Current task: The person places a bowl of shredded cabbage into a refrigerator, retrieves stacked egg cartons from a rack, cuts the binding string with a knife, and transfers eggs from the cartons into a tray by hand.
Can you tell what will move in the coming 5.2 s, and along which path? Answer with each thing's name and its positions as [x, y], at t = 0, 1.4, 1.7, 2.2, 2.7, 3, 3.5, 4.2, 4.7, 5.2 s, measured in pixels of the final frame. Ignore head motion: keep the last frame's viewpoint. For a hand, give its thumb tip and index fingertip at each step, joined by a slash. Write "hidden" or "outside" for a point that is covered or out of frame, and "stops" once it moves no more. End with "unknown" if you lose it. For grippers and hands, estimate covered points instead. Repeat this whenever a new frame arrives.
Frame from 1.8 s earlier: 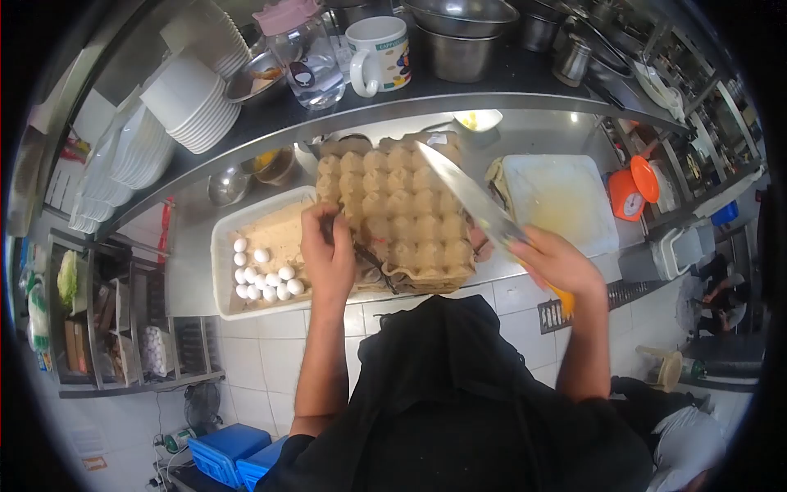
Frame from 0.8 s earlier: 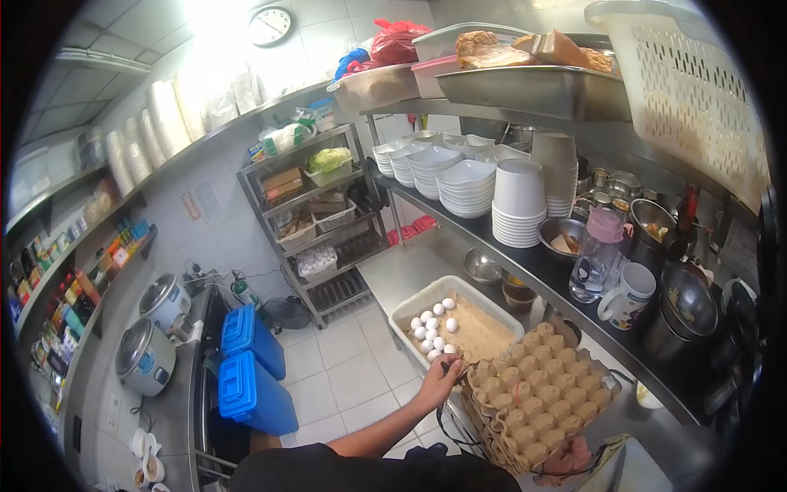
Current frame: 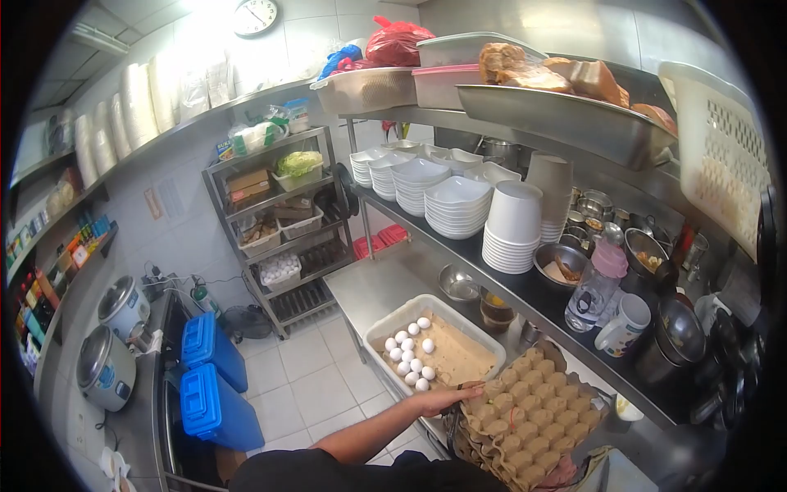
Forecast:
empty cardboard egg tray: [534, 413] [546, 426] [540, 429] [553, 432] [557, 432] [551, 434] [548, 432] [603, 468] outside outside
stack of filled egg cartons: [523, 430] [537, 436] [530, 437] [537, 442] [538, 444] [541, 434] stops
black binding string: [449, 430] [449, 430] [449, 430] [446, 453] [441, 433] stops
left hand: [479, 390]/[484, 386] [499, 412]/[498, 407] [476, 399]/[483, 405] [428, 443]/[433, 440] [401, 425]/[386, 420] [403, 421]/[396, 423] [485, 421]/[488, 402] [495, 447]/[513, 428] [480, 428]/[490, 407] [440, 421]/[448, 411]
right hand: [562, 456]/[567, 455] [547, 482]/[538, 479] [535, 484]/[531, 479] outside/[523, 486] outside outside/[564, 489] [570, 467]/[576, 470] outside outside outside

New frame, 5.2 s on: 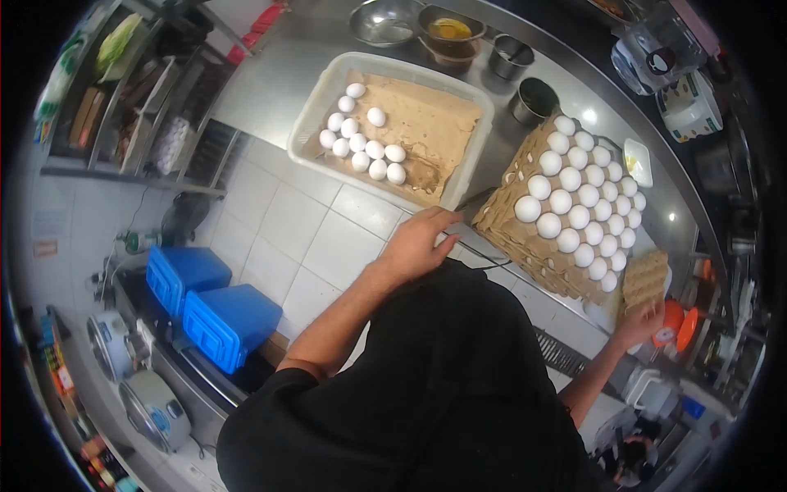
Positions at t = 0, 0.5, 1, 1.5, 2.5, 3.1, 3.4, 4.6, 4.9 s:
empty cardboard egg tray: [646, 280] [643, 298] stops
first handful of white eggs: hidden [543, 185] [546, 210] [565, 226] [422, 119] [387, 133] [368, 123] hidden hidden
second handful of white eggs: hidden [571, 238] [580, 242] [610, 272] [601, 265] [433, 171] [428, 184] hidden hidden
left hand: [457, 237]/[460, 216] [522, 225]/[540, 206] [536, 222]/[560, 206] [558, 237]/[577, 226] [427, 132]/[436, 110] [387, 137]/[394, 124] [361, 146]/[366, 123] [531, 186]/[554, 173] [535, 201]/[549, 181]
right hand: [651, 303]/[662, 299] [569, 256]/[581, 232] [578, 258]/[587, 235] [605, 265]/[610, 250] [593, 274]/[612, 257] [432, 175]/[434, 162] [428, 192]/[419, 176] [606, 281]/[623, 268] [608, 290]/[622, 280]

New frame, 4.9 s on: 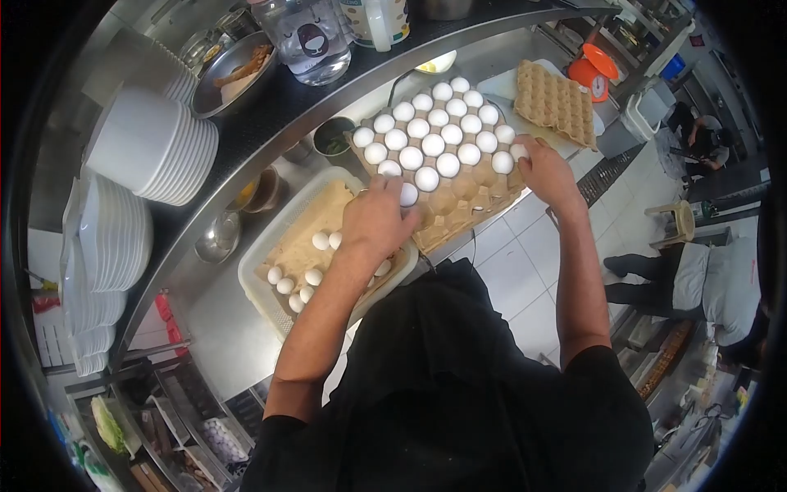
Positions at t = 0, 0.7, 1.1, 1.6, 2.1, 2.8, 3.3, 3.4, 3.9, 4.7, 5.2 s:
third handful of white eggs: [406, 194] [423, 179] [427, 177] [429, 172] [350, 213] [296, 274] hidden hidden hidden hidden hidden
fourth handful of white eggs: [518, 153] [510, 161] [503, 161] [514, 159] [435, 204] [318, 265] hidden hidden hidden hidden hidden
fifth handful of white eggs: hidden hidden hidden hidden hidden hidden hidden [445, 165] [467, 154] [470, 147] [473, 150]
sixth handful of white eggs: hidden hidden hidden hidden hidden hidden [492, 136] [492, 136] [510, 134] [493, 142] [496, 139]
left hand: [411, 211]/[399, 187] [423, 195]/[417, 171] [438, 190]/[419, 170] [431, 186]/[427, 172] [362, 220]/[348, 201] [304, 269]/[294, 264] [309, 243]/[301, 232] [340, 219]/[334, 201] [456, 181]/[453, 156] [475, 163]/[470, 146] [476, 161]/[467, 150]
right hand: [524, 161]/[521, 141] [510, 164]/[512, 147] [496, 171]/[516, 157] [500, 161]/[513, 159] [422, 219]/[426, 191] [323, 276]/[320, 260] [434, 175]/[424, 158] [497, 143]/[483, 122] [517, 147]/[503, 123] [501, 152]/[487, 134] [491, 146]/[493, 123]

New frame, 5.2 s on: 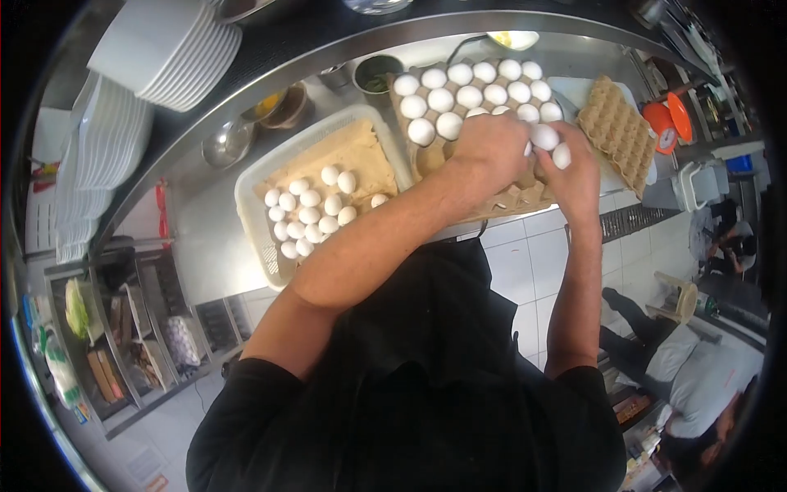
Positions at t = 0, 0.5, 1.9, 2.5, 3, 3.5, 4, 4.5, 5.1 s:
fifth handful of white eggs: [521, 145] [313, 149] hidden hidden hidden hidden hidden hidden hidden
sixth handful of white eggs: [552, 145] [361, 162] hidden hidden hidden hidden hidden hidden hidden
seventh handful of white eggs: hidden hidden [401, 132] [441, 125] [443, 126] [463, 124] [474, 119] [325, 149] [321, 194]
eighth handful of white eggs: hidden hidden [516, 108] [549, 114] [552, 117] [532, 119] [560, 127] [507, 147] [341, 194]
left hand: [520, 158]/[515, 143] [330, 155]/[320, 141] [363, 146]/[363, 120] [426, 148]/[430, 120] [437, 139]/[431, 111] [450, 137]/[460, 114] [460, 136]/[464, 121] [344, 156]/[335, 136] [330, 194]/[323, 184]
right hand: [543, 149]/[555, 127] [359, 168]/[372, 135] [433, 138]/[429, 113] [561, 124]/[547, 100] [554, 131]/[551, 102] [540, 132]/[530, 106] [551, 134]/[556, 109] [499, 158]/[509, 127] [349, 199]/[355, 184]

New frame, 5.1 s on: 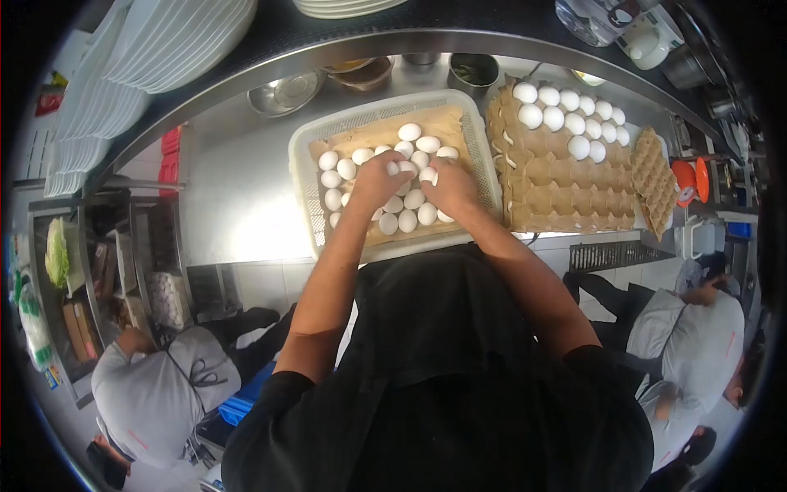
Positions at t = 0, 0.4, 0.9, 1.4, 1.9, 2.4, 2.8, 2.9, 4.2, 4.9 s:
ninth handful of white eggs: [579, 148] [579, 148] [579, 148] [580, 148] [574, 148] [503, 108] [524, 116] [528, 116] [395, 186] [378, 174]
tenth handful of white eggs: [596, 151] [596, 151] [596, 151] [596, 152] [610, 154] [616, 149] [593, 131] [595, 131] [424, 179] hidden
left hand: [412, 173]/[401, 160] [411, 173]/[404, 153] [409, 180]/[395, 156] [582, 168]/[590, 147] [591, 162]/[599, 140] [542, 92]/[539, 93] [535, 138]/[541, 106] [538, 135]/[546, 109] [398, 204]/[390, 178] [397, 172]/[388, 162]
right hand: [427, 182]/[434, 169] [435, 185]/[445, 161] [488, 198]/[491, 171] [603, 167]/[599, 144] [616, 168]/[620, 152] [616, 150]/[616, 134] [601, 148]/[598, 122] [602, 146]/[602, 120] [416, 197]/[418, 168] [485, 219]/[484, 178]

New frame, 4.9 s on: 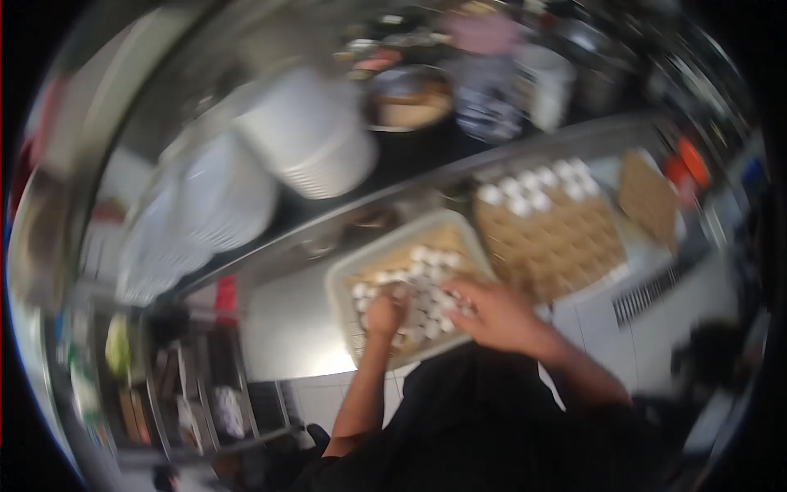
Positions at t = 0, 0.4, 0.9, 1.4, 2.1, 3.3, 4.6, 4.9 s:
eleventh handful of white eggs: hidden [526, 209] [529, 209] [546, 201] [542, 195] [376, 307] hidden hidden
twelfth handful of white eggs: hidden [588, 185] [595, 186] [574, 189] [589, 188] [440, 283] hidden hidden
thirteenth handful of white eggs: hidden hidden hidden hidden [489, 195] [489, 195] [494, 186] [514, 184]
left hand: [410, 292]/[402, 285] [488, 233]/[488, 213] [526, 223]/[527, 198] [541, 213]/[540, 193] [543, 210]/[543, 199] [389, 309]/[374, 294] [501, 196]/[493, 175] [519, 197]/[509, 176]
right hand: [454, 313]/[449, 284] [594, 196]/[585, 179] [597, 199]/[596, 177] [582, 207]/[574, 185] [580, 195]/[588, 174] [438, 295]/[445, 269] [580, 172]/[570, 150] [569, 182]/[559, 162]

